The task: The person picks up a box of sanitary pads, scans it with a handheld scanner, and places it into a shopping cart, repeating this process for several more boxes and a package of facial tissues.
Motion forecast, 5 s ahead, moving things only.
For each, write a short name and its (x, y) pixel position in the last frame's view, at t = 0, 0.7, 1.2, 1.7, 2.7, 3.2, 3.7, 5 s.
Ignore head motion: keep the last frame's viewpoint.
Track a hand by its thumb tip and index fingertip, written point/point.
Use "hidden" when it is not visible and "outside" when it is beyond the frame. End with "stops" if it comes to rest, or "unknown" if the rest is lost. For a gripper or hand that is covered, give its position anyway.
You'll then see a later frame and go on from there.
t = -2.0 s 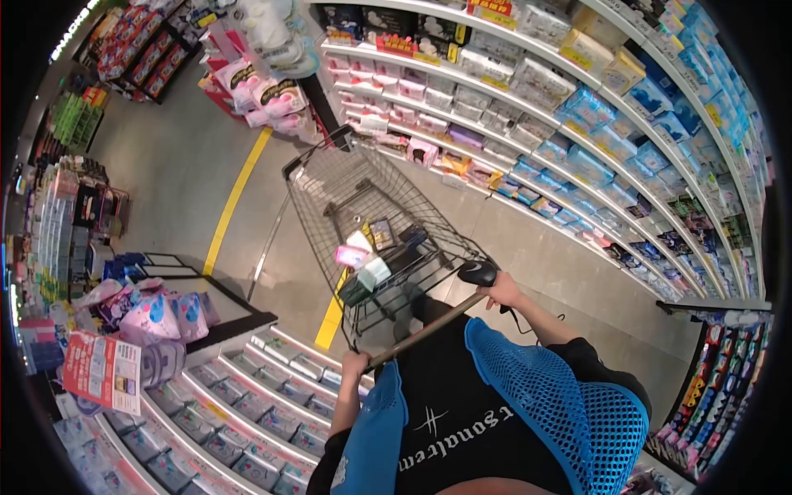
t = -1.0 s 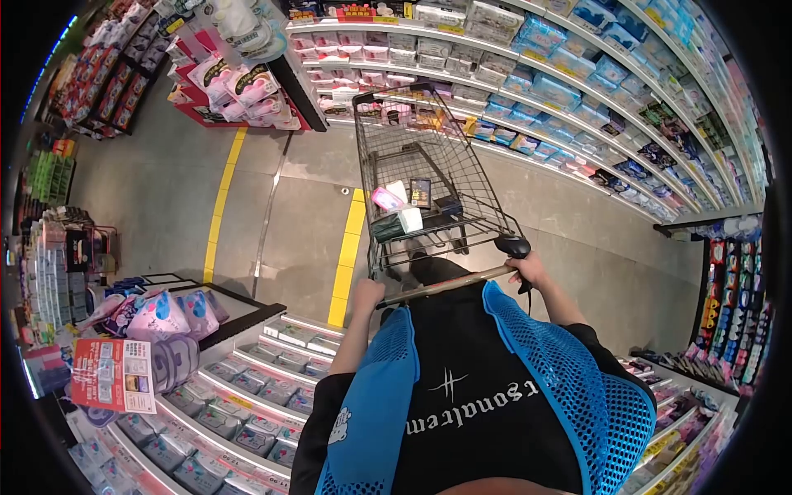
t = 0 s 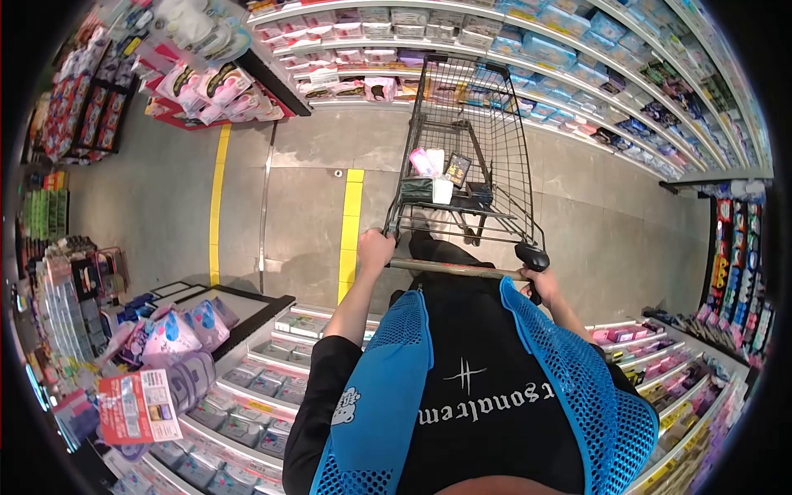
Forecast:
wire shopping cart: (468, 155) (475, 155) (485, 155) (479, 165) (470, 145) (469, 140) (469, 143) (482, 153)
black handheld barcode scanner: (532, 256) (522, 271) (503, 276) (467, 247) (428, 205) (422, 193) (423, 195) (346, 97)
pink and white sanitary pad pack: hidden hidden hidden hidden hidden (326, 40) (338, 53) (369, 108)
left hand: (389, 234)/(382, 236) (388, 207)/(382, 207) (387, 178)/(381, 178) (346, 118)/(343, 117) (323, 23)/(319, 15) (322, 18)/(323, 15) (322, 38)/(328, 29) (330, 94)/(341, 73)
right hand: (524, 271)/(524, 268) (509, 281)/(508, 279) (488, 282)/(490, 279) (447, 244)/(454, 246) (409, 201)/(415, 203) (404, 190)/(408, 193) (405, 193)/(408, 195) (327, 108)/(341, 103)

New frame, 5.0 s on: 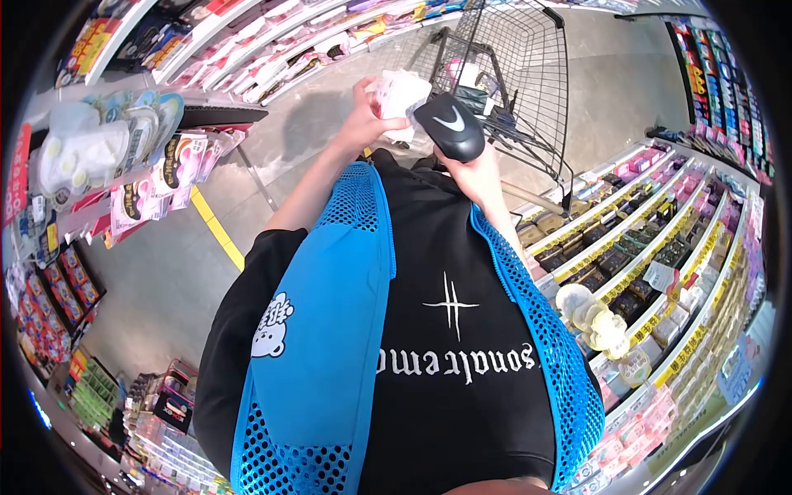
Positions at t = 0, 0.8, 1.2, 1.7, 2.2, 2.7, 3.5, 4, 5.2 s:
wire shopping cart: (510, 80) (510, 80) (515, 91) (518, 105) (513, 103) (497, 82) (493, 67) stops
black handheld barcode scanner: (450, 126) (529, 158) (534, 181) (537, 181) (542, 178) (528, 172) (515, 163) stops
pink and white sanitary pad pack: (402, 94) (457, 78) (486, 97) (473, 117) (504, 94) stops
left hand: (405, 121)/(380, 80) (476, 96)/(459, 66) (522, 103)/(513, 80) (517, 122)/(504, 107) (516, 134)/(509, 123) (383, 71)/(376, 66) (203, 45)/(218, 47) (203, 45)/(215, 48) (215, 58)/(222, 51)
right hand: (437, 149)/(444, 133) (521, 171)/(523, 177) (526, 191)/(523, 195) (537, 194)/(530, 195) (540, 189)/(534, 191) (522, 182)/(516, 183) (502, 179)/(499, 180) stops

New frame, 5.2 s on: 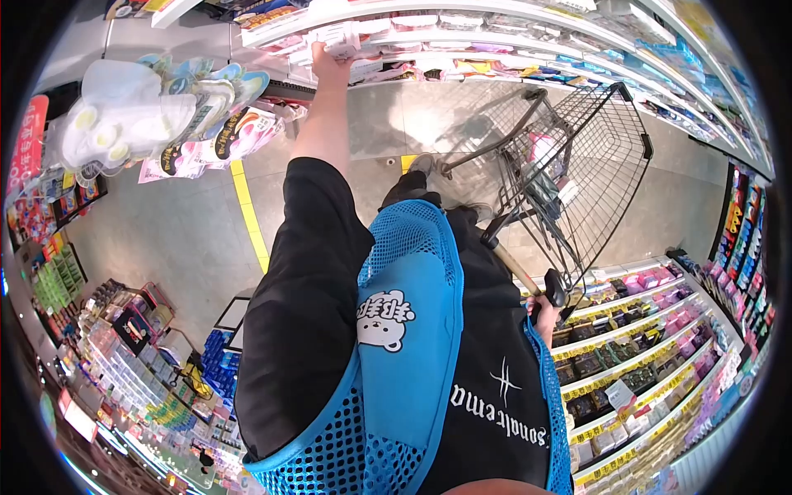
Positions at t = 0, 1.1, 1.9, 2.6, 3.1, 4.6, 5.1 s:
wire shopping cart: (575, 179) (574, 193) (574, 193) (574, 196) (568, 193) (587, 174) (599, 176)
black handheld barcode scanner: (556, 287) (562, 305) (566, 330) (567, 327) (573, 319) (584, 310) (597, 302)
pink and white sanitary pad pack: (335, 42) (519, 183) (534, 180) (552, 173) (609, 186) stops
left hand: (321, 43)/(330, 36) (568, 215)/(572, 212) (595, 247)/(590, 238) (586, 240)/(599, 226) (565, 225)/(552, 210) (548, 209)/(529, 194) (572, 205)/(563, 186)
right hand: (539, 296)/(537, 296) (546, 320)/(546, 316) (552, 342)/(558, 334) (556, 335)/(559, 331) (562, 328)/(565, 324) (574, 316)/(571, 313) (589, 307)/(585, 302)

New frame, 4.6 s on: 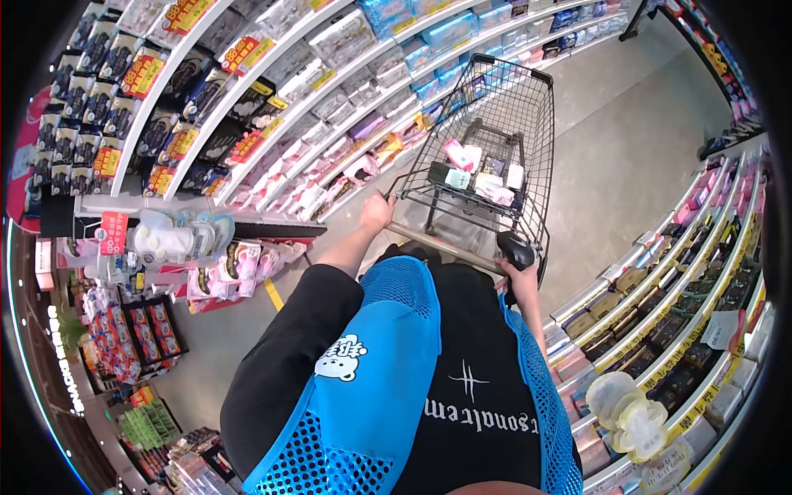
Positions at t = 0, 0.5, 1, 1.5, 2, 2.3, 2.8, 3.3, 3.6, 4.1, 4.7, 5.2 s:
wire shopping cart: (489, 151) (503, 143) (517, 124) (528, 99) (529, 89) (526, 87) (523, 83) (521, 82) (515, 80) (512, 85) (508, 83) (509, 79)
black handheld barcode scanner: (515, 250) (530, 231) (553, 203) (569, 169) (573, 148) (571, 144) (567, 142) (567, 141) (564, 137) stops
left hand: (393, 195)/(379, 197) (411, 176)/(395, 171) (438, 150)/(419, 143) (438, 81)/(427, 74) (424, 59)/(411, 51) (414, 65)/(407, 55) (413, 73)/(408, 60) (410, 71)/(403, 55) (404, 65)/(404, 56) (408, 67)/(414, 61) (388, 70)/(388, 59) (369, 77)/(365, 75)
right hand: (504, 262)/(503, 263) (520, 242)/(516, 242) (541, 212)/(539, 211) (559, 177)/(557, 179) (563, 154)/(562, 157) (560, 150)/(558, 153) (558, 147)/(555, 150) (555, 146)/(555, 150) (552, 142)/(552, 146) stops

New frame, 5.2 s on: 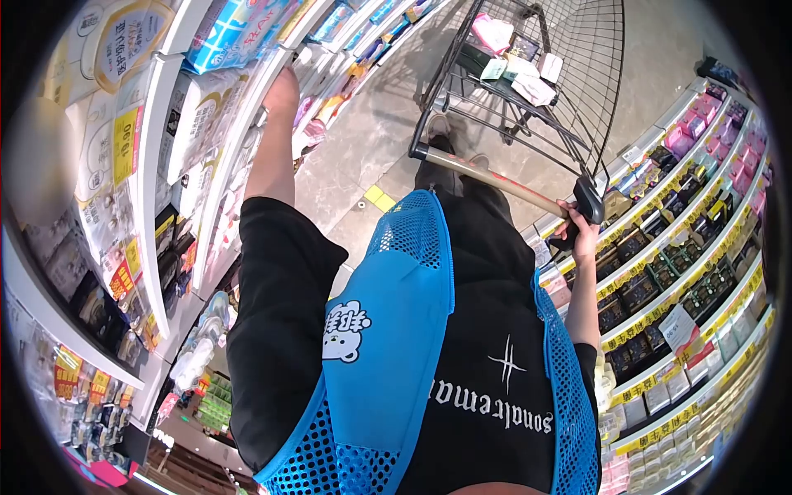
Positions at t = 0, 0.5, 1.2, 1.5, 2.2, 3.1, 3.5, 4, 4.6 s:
wire shopping cart: (532, 69) (546, 74) (590, 119) (590, 119) (570, 89) (553, 76) (543, 63) (539, 58) (540, 73)
black handheld barcode scanner: (588, 199) (587, 199) (594, 225) (599, 225) (590, 205) stops
white patterned sanitary pad pack: (301, 71) (347, 104) (514, 163) (527, 159) (521, 40) (506, 76) stops
light blue checkered soft pack: (330, 25) (330, 25) (330, 25) (330, 25) (330, 25) (330, 25) (330, 25) (342, 14) (360, 46)
left hand: (283, 66)/(274, 62) (363, 125)/(317, 110) (495, 159)/(504, 156) (514, 155)/(519, 148) (526, 56)/(511, 29) (406, 44)/(397, 36) (352, 41)/(324, 21) (342, 21)/(329, 4) (367, 66)/(340, 39)
right hand: (574, 209)/(571, 205) (575, 210)/(570, 206) (574, 251)/(577, 245) (579, 248)/(582, 243) (578, 218)/(573, 219) (580, 217)/(577, 214) stops

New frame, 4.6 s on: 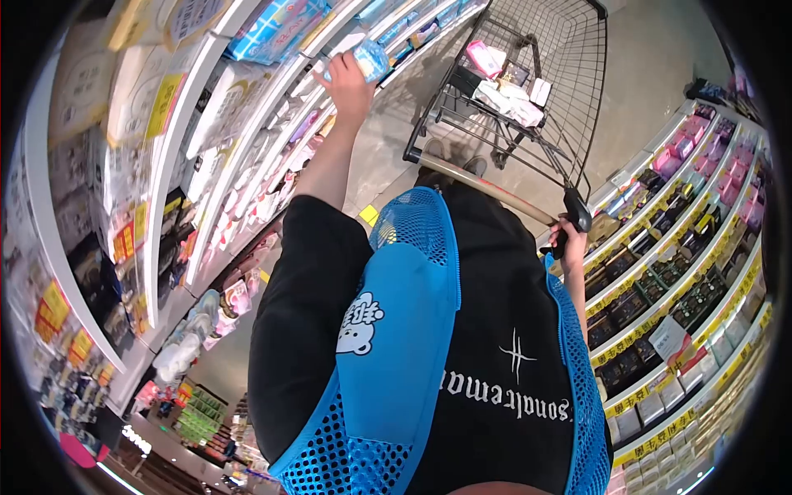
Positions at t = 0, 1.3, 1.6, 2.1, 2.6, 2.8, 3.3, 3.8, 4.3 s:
wire shopping cart: (522, 89) (569, 130) (569, 130) (569, 130) (562, 113) (564, 106) (570, 107) stops
black handheld barcode scanner: (577, 210) (567, 231) (570, 237) (574, 234) (581, 219) (581, 218) (579, 221) (581, 216) (581, 207)
light blue checkered soft pack: (366, 61) (540, 196) (540, 192) (543, 191) (534, 81) (528, 102) (516, 103) (539, 134) (539, 134)
left hand: (371, 80)/(350, 54) (504, 167)/(506, 149) (501, 158)/(513, 146) (508, 158)/(517, 151) (514, 99)/(505, 52) (492, 99)/(506, 85) (508, 113)/(496, 99) (479, 172)/(465, 160) (485, 169)/(468, 157)
right hand: (563, 218)/(561, 216) (551, 254)/(557, 249) (553, 260)/(560, 256) (559, 254)/(566, 247) (566, 233)/(566, 232) (568, 229)/(567, 227) (566, 233)/(566, 230) (573, 229)/(574, 227) (571, 224)/(577, 220)

